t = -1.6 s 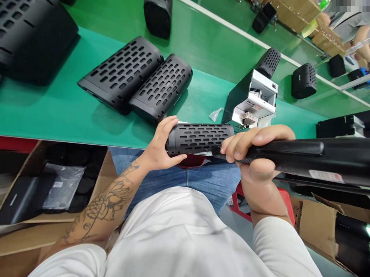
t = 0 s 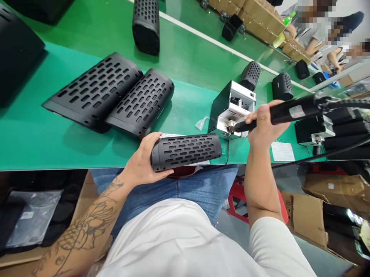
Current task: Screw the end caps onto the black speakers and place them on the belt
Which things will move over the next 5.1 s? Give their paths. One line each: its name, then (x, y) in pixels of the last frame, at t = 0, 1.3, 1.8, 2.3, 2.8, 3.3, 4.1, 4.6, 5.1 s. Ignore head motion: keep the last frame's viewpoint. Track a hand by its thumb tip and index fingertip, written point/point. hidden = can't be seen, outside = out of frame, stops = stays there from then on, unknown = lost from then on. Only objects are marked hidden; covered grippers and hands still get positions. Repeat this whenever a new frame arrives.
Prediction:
black electric screwdriver: (280, 113) (211, 168) (203, 160) hidden (276, 114) (290, 125) (361, 167) (349, 183) (303, 161)
black perforated speaker: (186, 151) (183, 151) (182, 153) (180, 155) (197, 32) (201, 54) (208, 59) (220, 66) (220, 66)
black perforated speaker: (146, 25) (146, 25) (146, 25) (146, 25) (146, 25) (146, 25) (170, 65) (188, 153) (188, 153)
right hand: (264, 103)/(268, 109) (158, 203)/(167, 165) (126, 215)/(159, 183) unknown

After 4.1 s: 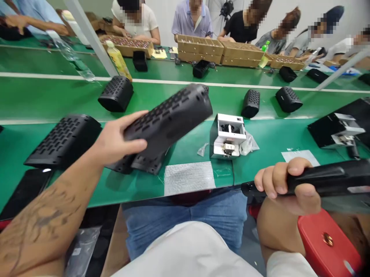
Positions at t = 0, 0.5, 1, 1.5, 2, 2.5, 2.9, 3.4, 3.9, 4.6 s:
black electric screwdriver: (315, 181) (296, 198) (262, 181) (256, 179) (255, 181) (258, 139) (237, 195) (223, 184) (225, 184) (257, 136)
black perforated speaker: (197, 104) (199, 114) stops
black perforated speaker: (168, 122) (194, 180) (194, 180) (194, 181) (194, 181) stops
left hand: (154, 147)/(151, 116) (178, 198)/(185, 168) (177, 200)/(185, 170) (178, 200)/(183, 171) (177, 200)/(181, 170) (179, 197)/(172, 172) (180, 197)/(169, 169) stops
right hand: (306, 190)/(295, 177) (268, 201)/(265, 190) (237, 184)/(240, 177) (223, 185)/(236, 181) (231, 190)/(240, 184) (235, 136)/(245, 136) (222, 206)/(229, 190) (192, 197)/(205, 184) (187, 206)/(200, 191) (236, 131)/(243, 132)

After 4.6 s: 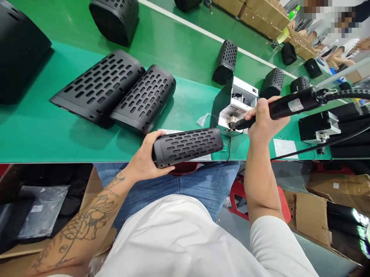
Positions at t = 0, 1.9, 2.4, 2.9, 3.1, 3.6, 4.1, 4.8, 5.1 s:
black electric screwdriver: (280, 109) (286, 157) (280, 105) (355, 153) (331, 165) (293, 152) (280, 155) (282, 109) (302, 141)
black perforated speaker: (188, 147) hidden (191, 157) (186, 145) stops
right hand: (260, 97)/(261, 103) (197, 206)/(202, 157) (264, 95)/(260, 103) (362, 151)/(332, 139) (309, 173)/(295, 157) (245, 158)/(253, 153) (236, 167)/(247, 159) (261, 100)/(264, 104) (294, 137)/(285, 129)

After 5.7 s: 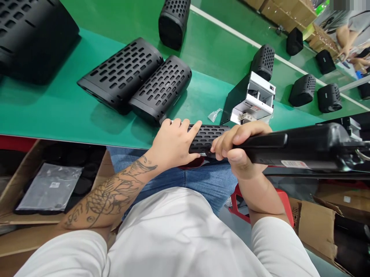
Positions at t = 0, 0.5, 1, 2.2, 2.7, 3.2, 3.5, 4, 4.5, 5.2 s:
black electric screwdriver: (283, 148) (274, 146) (330, 103) (245, 133) (212, 137) hidden (324, 96) (304, 116) (311, 124) outside
black perforated speaker: (195, 139) (194, 139) (196, 138) hidden hidden (190, 141) (186, 123) (250, 13) (244, 47) (244, 47)
black perforated speaker: (174, 21) (174, 21) (174, 21) (174, 21) (174, 21) (174, 21) (174, 21) (174, 21) (209, 7) (205, 123)
right hand: (224, 157)/(232, 144) (210, 160)/(220, 152) (302, 87)/(298, 95) (167, 170)/(183, 128) (144, 196)/(171, 151) (238, 186)/(229, 145) (307, 83)/(300, 94) (277, 107)/(278, 111) (291, 121)/(288, 121) (359, 192)/(347, 177)

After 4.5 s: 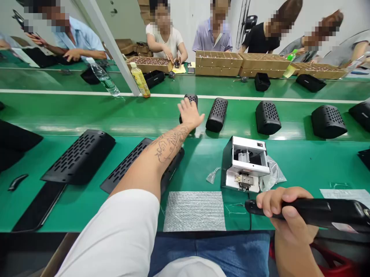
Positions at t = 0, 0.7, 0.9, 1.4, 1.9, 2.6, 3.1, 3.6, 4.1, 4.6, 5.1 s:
black electric screwdriver: (312, 212) hidden hidden outside outside outside (297, 194) hidden outside outside (315, 237)
black perforated speaker: (189, 108) (190, 217) (196, 221) (196, 219) (196, 220) (196, 220) (194, 223) (194, 223) (194, 223) (191, 224) (195, 219)
small clear plastic bag: (212, 176) (212, 176) (212, 176) (212, 176) (212, 176) (212, 176) (220, 169) outside hidden hidden hidden
left hand: (204, 119)/(193, 107) (155, 232)/(164, 194) (171, 235)/(187, 197) (173, 234)/(189, 200) (174, 234)/(188, 201) (174, 240)/(187, 200) (216, 185)/(218, 176) (108, 272)/(121, 266) (177, 243)/(165, 207) (180, 234)/(175, 204) (181, 230)/(169, 197)

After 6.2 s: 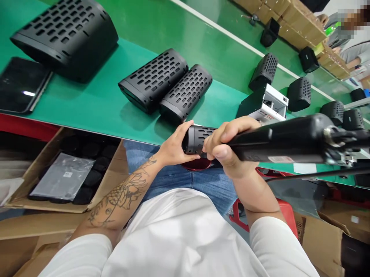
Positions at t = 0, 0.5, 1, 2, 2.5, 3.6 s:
black electric screwdriver: (284, 129) (246, 142) (321, 147) outside (349, 163) (341, 141)
black perforated speaker: (205, 142) (206, 143) (206, 145) (217, 148) (214, 143) (213, 141)

